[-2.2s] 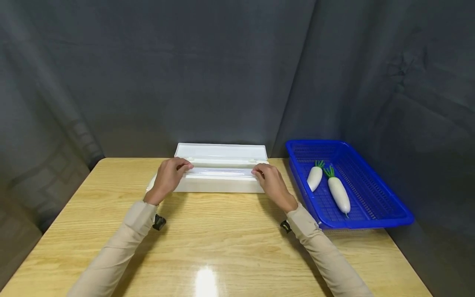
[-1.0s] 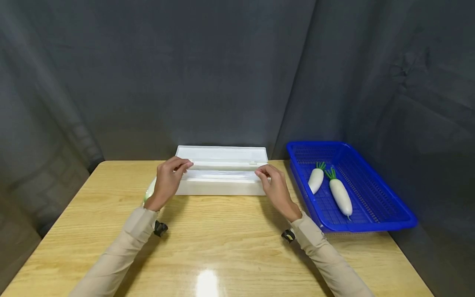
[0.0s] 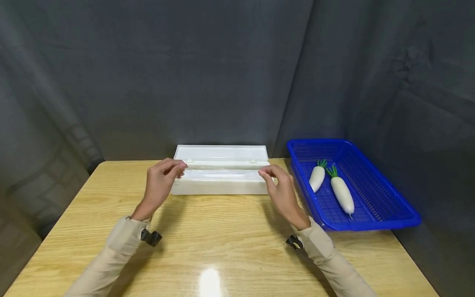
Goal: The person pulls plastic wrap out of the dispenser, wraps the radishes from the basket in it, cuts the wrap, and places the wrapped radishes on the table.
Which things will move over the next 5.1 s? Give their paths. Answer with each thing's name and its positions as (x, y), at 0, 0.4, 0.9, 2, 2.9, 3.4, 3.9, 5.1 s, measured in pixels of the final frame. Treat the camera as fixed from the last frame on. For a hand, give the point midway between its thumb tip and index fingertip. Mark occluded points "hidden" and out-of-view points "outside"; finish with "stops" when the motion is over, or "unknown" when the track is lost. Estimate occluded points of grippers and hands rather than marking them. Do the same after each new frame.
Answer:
left hand: (186, 166) (183, 171) (182, 172) (178, 169) (176, 169) (175, 170) (171, 170) (166, 170)
right hand: (263, 174) (266, 175) (268, 173) (270, 173) (278, 169) (279, 168) (281, 169) (288, 171)

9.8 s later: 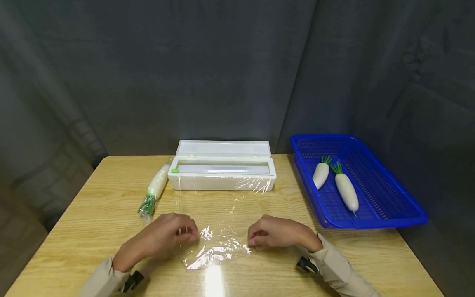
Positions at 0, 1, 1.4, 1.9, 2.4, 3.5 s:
left hand: (196, 241) (177, 172) stops
right hand: (254, 250) (256, 251) (252, 243) (254, 232) (270, 214) (320, 183)

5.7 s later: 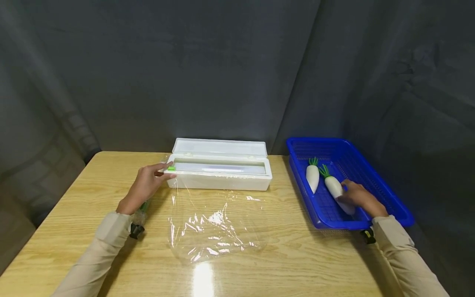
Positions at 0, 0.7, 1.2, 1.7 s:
large white radish with green top: (338, 191) (342, 191) (336, 173) (320, 166)
right hand: (348, 193) (353, 195) (347, 177) (331, 169)

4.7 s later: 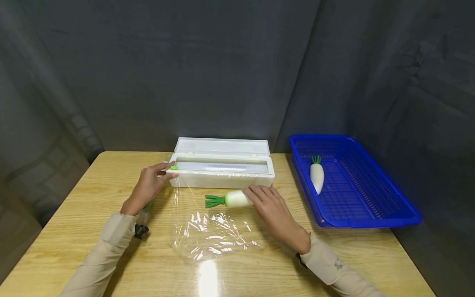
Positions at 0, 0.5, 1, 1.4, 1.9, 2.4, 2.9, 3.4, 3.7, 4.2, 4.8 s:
large white radish with green top: (239, 199) (226, 214) (223, 219) (223, 222) (224, 220) (224, 218) stops
left hand: (176, 170) (176, 170) (177, 170) (177, 170) (176, 169) (176, 168) (174, 168) (187, 204) (195, 235) (196, 258) (190, 264)
right hand: (253, 197) (236, 214) (233, 219) (233, 223) (235, 222) (244, 223) (250, 225) (254, 235) (258, 244) (263, 250) (267, 248)

